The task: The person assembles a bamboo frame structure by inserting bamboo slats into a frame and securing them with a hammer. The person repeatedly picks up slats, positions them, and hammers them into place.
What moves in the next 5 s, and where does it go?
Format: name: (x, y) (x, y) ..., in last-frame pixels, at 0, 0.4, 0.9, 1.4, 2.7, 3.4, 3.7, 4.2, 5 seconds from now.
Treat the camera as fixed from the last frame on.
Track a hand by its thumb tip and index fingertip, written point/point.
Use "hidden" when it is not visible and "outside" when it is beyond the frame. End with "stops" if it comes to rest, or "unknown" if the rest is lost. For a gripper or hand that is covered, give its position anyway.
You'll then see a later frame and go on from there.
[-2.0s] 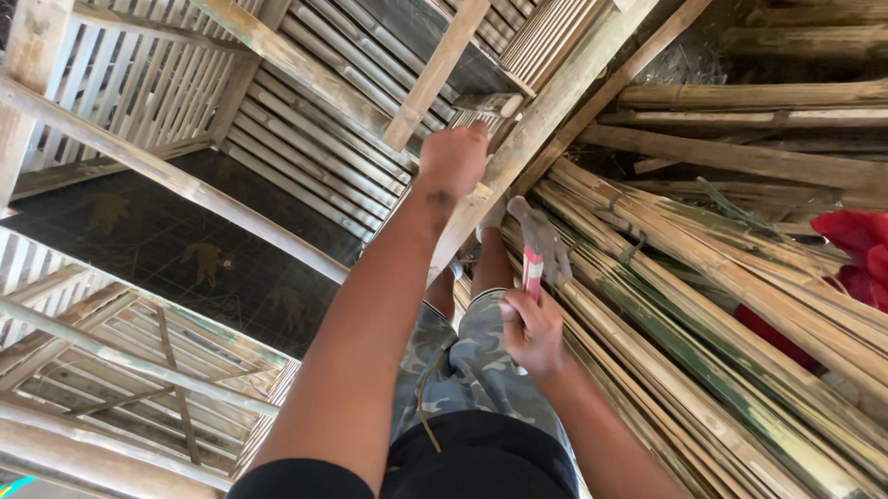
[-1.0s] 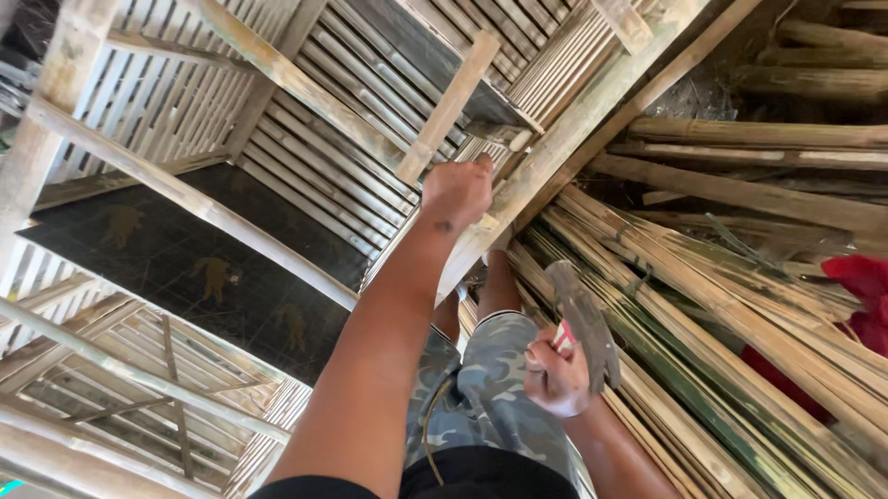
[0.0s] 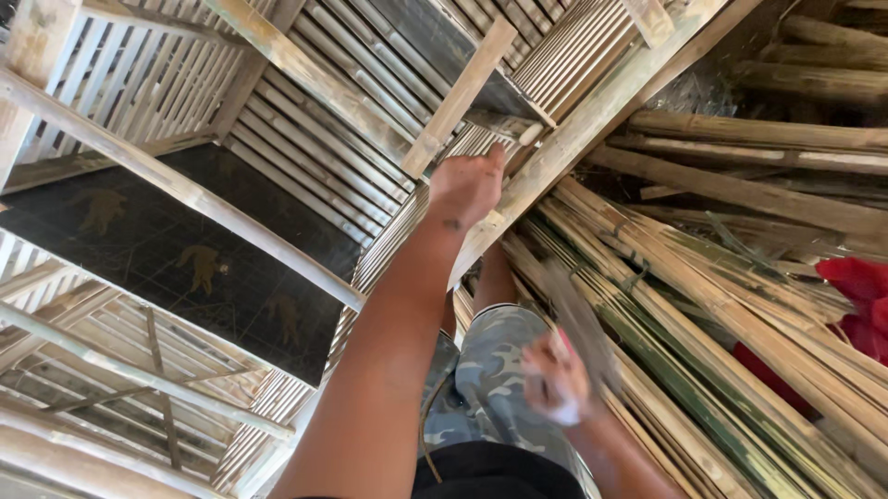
claw hammer with red handle: (566, 347) (560, 304) (504, 280) (452, 349) (472, 345) (442, 393) (480, 477) (467, 341) (554, 362)
left hand: (488, 171)/(488, 164) (499, 164)/(495, 157) (465, 347)/(474, 325) (390, 355)/(386, 345) (377, 342)/(366, 330) (352, 249)/(362, 270) (348, 252)/(355, 272) (350, 251)/(361, 266) (326, 248)/(277, 260)
right hand: (528, 354)/(525, 349) (533, 333)/(531, 332) (489, 326)/(489, 322) (459, 366)/(450, 323) (481, 369)/(495, 369) (445, 400)/(451, 388) (439, 438)/(456, 435) (494, 373)/(504, 370) (558, 380)/(537, 366)

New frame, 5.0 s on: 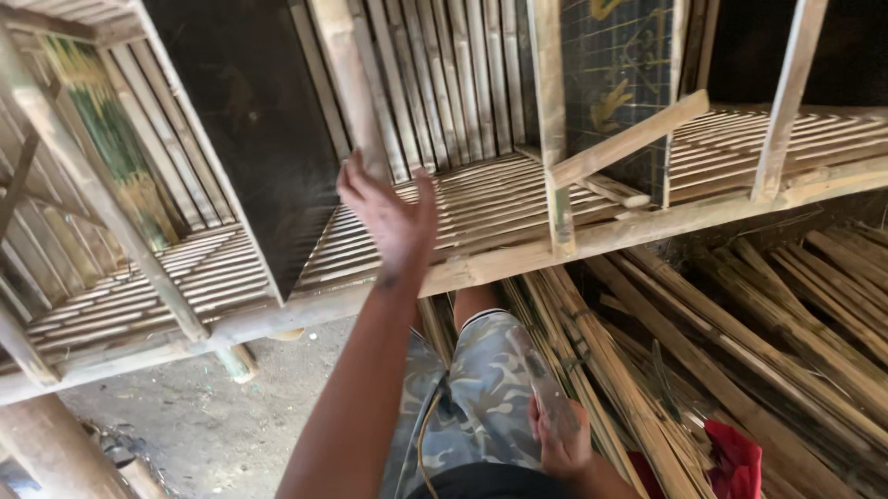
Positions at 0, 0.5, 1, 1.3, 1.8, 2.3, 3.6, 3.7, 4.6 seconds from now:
claw hammer with red handle: (549, 395) (550, 363) (486, 448) (428, 373) (477, 332) (433, 314) (479, 337) (479, 362) (512, 455)
short flat bamboo slat: (629, 140) (599, 125) (462, 141) (394, 148) (396, 149) (409, 150) (398, 143) stops
left hand: (426, 169)/(363, 147) (544, 173)/(555, 145) (398, 190)/(372, 187) (401, 199)/(380, 189) (400, 196)/(381, 186) (408, 191)/(402, 189) (403, 193)/(382, 192) (402, 195)/(383, 189) (404, 202)/(380, 195)
right hand: (547, 413)/(529, 392) (557, 380)/(534, 368) (491, 436)/(488, 427) (446, 385)/(455, 384) (478, 355)/(469, 356) (436, 351)/(446, 320) (465, 374)/(465, 376) (471, 388)/(463, 378) (467, 424)/(463, 406)

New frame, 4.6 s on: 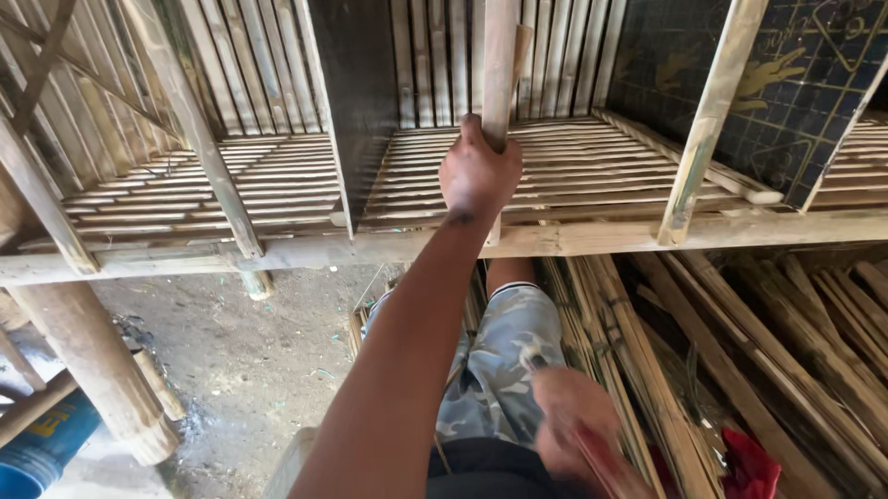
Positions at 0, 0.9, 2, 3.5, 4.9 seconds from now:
claw hammer with red handle: (590, 444) (603, 352) (697, 452) (486, 195) hidden
short flat bamboo slat: (519, 76) (388, 118) (702, 63) (398, 193) hidden
left hand: (507, 144)/(479, 130) (457, 146)/(405, 148) (699, 127)/(664, 108) (409, 262)/(403, 234) (334, 242)/(331, 236)
right hand: (541, 401)/(538, 381) (606, 377)/(597, 365) (683, 402)/(673, 395) (465, 264)/(483, 244) unknown

